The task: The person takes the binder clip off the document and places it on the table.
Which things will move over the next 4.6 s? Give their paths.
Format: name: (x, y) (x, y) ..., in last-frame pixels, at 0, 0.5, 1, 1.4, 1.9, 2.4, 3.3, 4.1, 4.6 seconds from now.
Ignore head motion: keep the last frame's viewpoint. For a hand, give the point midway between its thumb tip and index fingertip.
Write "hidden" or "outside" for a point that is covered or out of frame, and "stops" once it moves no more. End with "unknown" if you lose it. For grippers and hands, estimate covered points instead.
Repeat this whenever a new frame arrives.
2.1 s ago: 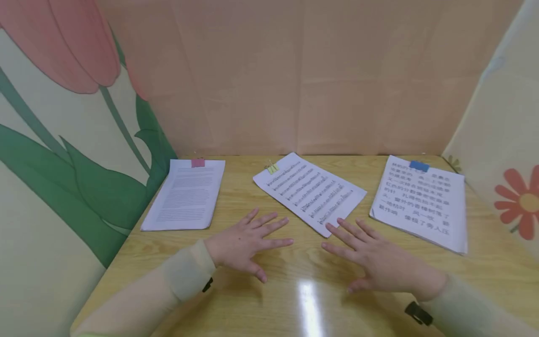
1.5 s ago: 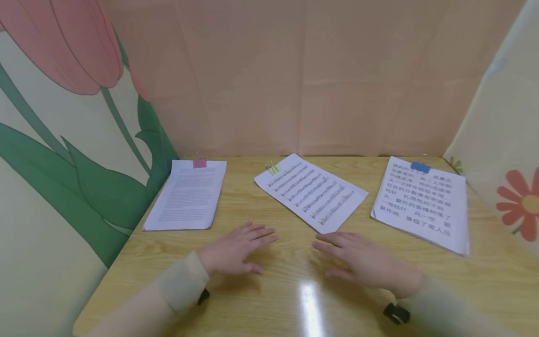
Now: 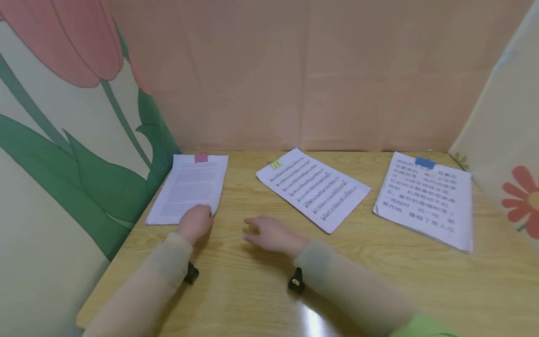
small-print text document: (190, 188) (203, 199) (207, 196) (213, 203) (222, 219) (233, 232) (254, 238) (303, 237) (310, 241)
pink binder clip: (201, 157) (207, 165) (209, 166) (211, 168) (216, 179) (224, 186) (247, 183) (301, 175) (315, 176)
left hand: (220, 220) (242, 229) (235, 220) (213, 202) (199, 187) (207, 192) (229, 189) (281, 179) (294, 178)
right hand: (254, 228) (251, 227) (246, 235) (251, 244) (272, 258) (290, 273) (310, 284) (324, 163) (321, 161)

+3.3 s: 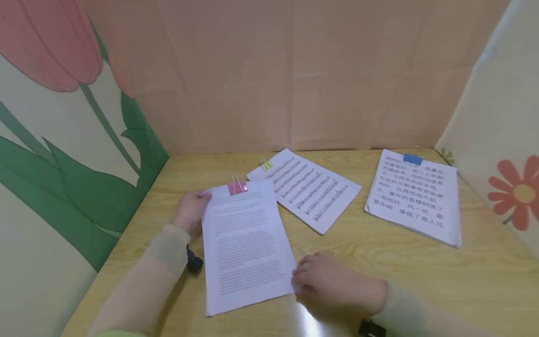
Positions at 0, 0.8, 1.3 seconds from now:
small-print text document: (247, 243) (298, 240) (305, 244)
pink binder clip: (237, 187) (294, 176) (308, 177)
left hand: (219, 193) (272, 181) (286, 180)
right hand: (305, 287) (315, 164) (312, 162)

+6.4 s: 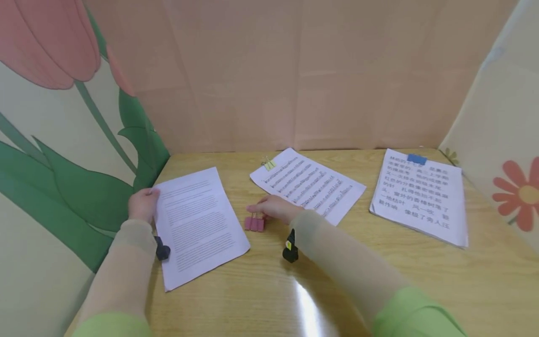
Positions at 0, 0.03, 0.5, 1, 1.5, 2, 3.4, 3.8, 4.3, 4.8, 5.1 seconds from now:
small-print text document: (198, 226) (198, 226) (198, 226) (199, 227) (198, 231) (199, 219) (198, 206) (191, 201) (185, 196) stops
left hand: (165, 189) (165, 189) (165, 190) (167, 191) (163, 198) (195, 214) (215, 239) (205, 232) (199, 226) stops
right hand: (261, 209) (261, 209) (250, 217) (257, 254) (256, 259) (250, 259) (242, 257) (274, 256) (347, 196) (354, 191) (350, 201)

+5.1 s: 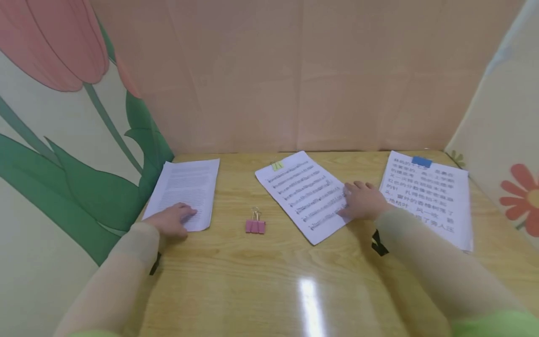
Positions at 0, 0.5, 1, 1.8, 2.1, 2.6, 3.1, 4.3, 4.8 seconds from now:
pink binder clip: (255, 227) (255, 227) (255, 227) (255, 227) (257, 228) (241, 207) (237, 202) (232, 202) (232, 202)
sheet music document: (307, 195) (312, 202) (318, 214) (323, 225) (323, 225) (323, 225) (323, 225) (323, 227) (321, 229)
yellow binder clip: (277, 166) (289, 166) (301, 173) (311, 180) stops
left hand: (200, 223) (200, 223) (200, 223) (237, 208) (271, 227) (254, 207) (260, 197) (302, 175) (297, 176)
right hand: (351, 203) (353, 237) (352, 257) (353, 273) (354, 274) (353, 274) (356, 272) (354, 274) (356, 278)

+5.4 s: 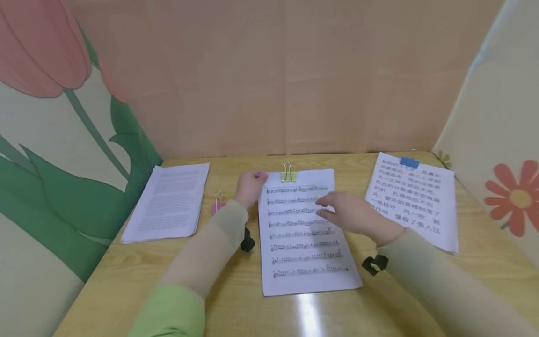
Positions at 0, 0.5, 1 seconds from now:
right hand: (326, 209) (308, 162) unknown

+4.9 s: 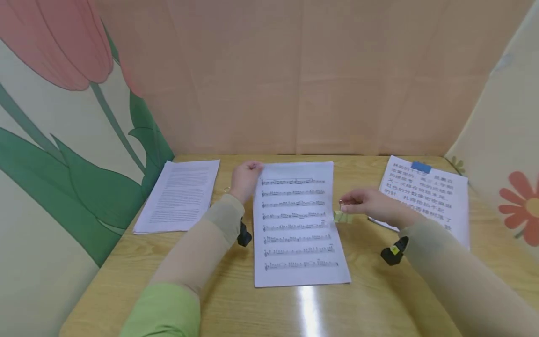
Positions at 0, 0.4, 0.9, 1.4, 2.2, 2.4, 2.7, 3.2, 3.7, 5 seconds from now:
sheet music document: (297, 223) (296, 220) (298, 223) (297, 226) (298, 227) (298, 227) (299, 228) (298, 227) (294, 226) (282, 198)
yellow binder clip: (344, 217) (354, 232) stops
left hand: (273, 166) (274, 164) (278, 166) (279, 173) (279, 175) (280, 175) (280, 176) (279, 176) (271, 179) (295, 230)
right hand: (350, 204) (357, 220) (358, 226) (358, 225) (345, 223) (328, 254) (324, 279) (325, 281) (325, 273) (304, 238)

